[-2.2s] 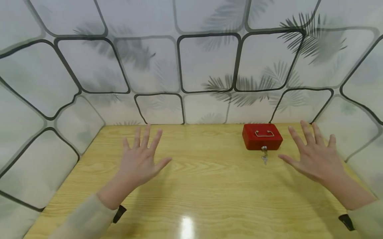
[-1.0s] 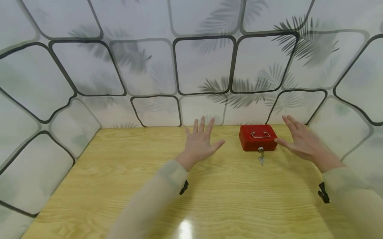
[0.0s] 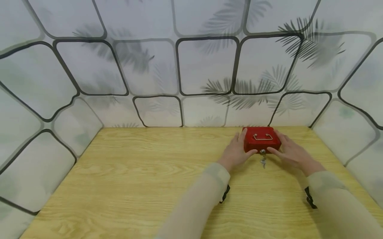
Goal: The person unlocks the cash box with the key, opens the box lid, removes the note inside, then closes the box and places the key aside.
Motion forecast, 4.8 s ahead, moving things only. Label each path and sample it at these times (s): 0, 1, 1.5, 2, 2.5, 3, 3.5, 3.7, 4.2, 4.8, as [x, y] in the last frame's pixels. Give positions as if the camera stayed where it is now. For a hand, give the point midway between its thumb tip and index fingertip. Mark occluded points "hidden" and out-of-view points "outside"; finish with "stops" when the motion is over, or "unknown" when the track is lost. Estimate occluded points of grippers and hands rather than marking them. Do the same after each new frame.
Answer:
red metal cash box: [262, 139] [256, 140] [243, 140] [229, 142] [217, 146] [210, 151] stops
silver keys on a ring: [263, 159] [255, 159] [242, 159] [228, 160] [217, 165] [211, 170] stops
left hand: [251, 139] [245, 139] [231, 140] [217, 142] [205, 147] [199, 152] [198, 155] [197, 153] [199, 146] [200, 147]
right hand: [271, 139] [264, 140] [251, 141] [238, 144] [226, 147] [219, 152] stops

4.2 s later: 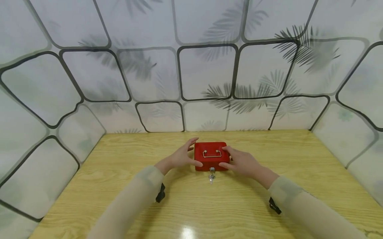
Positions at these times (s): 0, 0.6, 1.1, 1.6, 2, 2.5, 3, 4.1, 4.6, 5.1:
right hand: [221, 157] [221, 157] [221, 157] [216, 169] [213, 177] stops

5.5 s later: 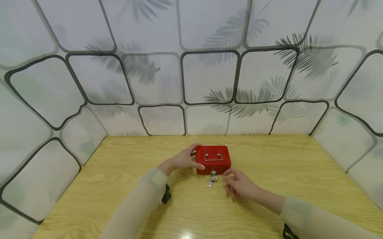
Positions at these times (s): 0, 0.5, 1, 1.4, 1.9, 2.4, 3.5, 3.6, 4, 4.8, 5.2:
left hand: [203, 154] [201, 154] [201, 158] [201, 158] [201, 158] [201, 158] [201, 155] [201, 154] [201, 150] [200, 134] [200, 131]
right hand: [222, 176] [232, 154] [227, 157] [224, 159] [224, 159] [224, 158] [224, 156] [224, 155] [224, 151] [225, 134] [224, 131]

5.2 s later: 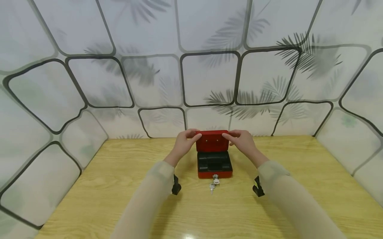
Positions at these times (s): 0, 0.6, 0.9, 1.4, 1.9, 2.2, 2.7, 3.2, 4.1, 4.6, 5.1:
black plastic coin tray: [214, 161] [214, 161] [214, 161] [214, 161] [214, 161] [214, 161] [214, 161] [211, 164] [212, 165] [213, 158] [235, 155]
left hand: [200, 133] [201, 132] [200, 132] [196, 142] [200, 161] stops
right hand: [225, 133] [225, 133] [225, 131] [231, 137] [226, 152] [221, 157] [212, 162] [210, 164] [211, 165] [215, 159] [236, 156]

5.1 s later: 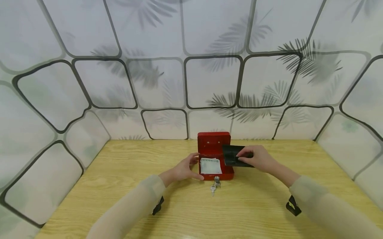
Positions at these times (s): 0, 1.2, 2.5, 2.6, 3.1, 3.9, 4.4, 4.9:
black plastic coin tray: [238, 156] [249, 152] stops
right hand: [238, 158] [247, 154] [235, 151] [230, 152] [216, 159] [211, 163] stops

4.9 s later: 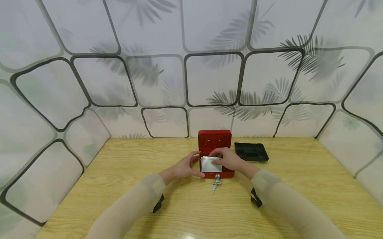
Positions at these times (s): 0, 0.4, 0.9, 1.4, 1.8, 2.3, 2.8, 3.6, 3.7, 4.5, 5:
folded pale green banknote: [211, 164] [211, 164] [213, 158] [226, 153] [247, 157] [254, 170] [254, 174] stops
right hand: [210, 160] [210, 159] [213, 151] [226, 145] [245, 148] [250, 161] [249, 166] [249, 168] [249, 165] [225, 154] [212, 159]

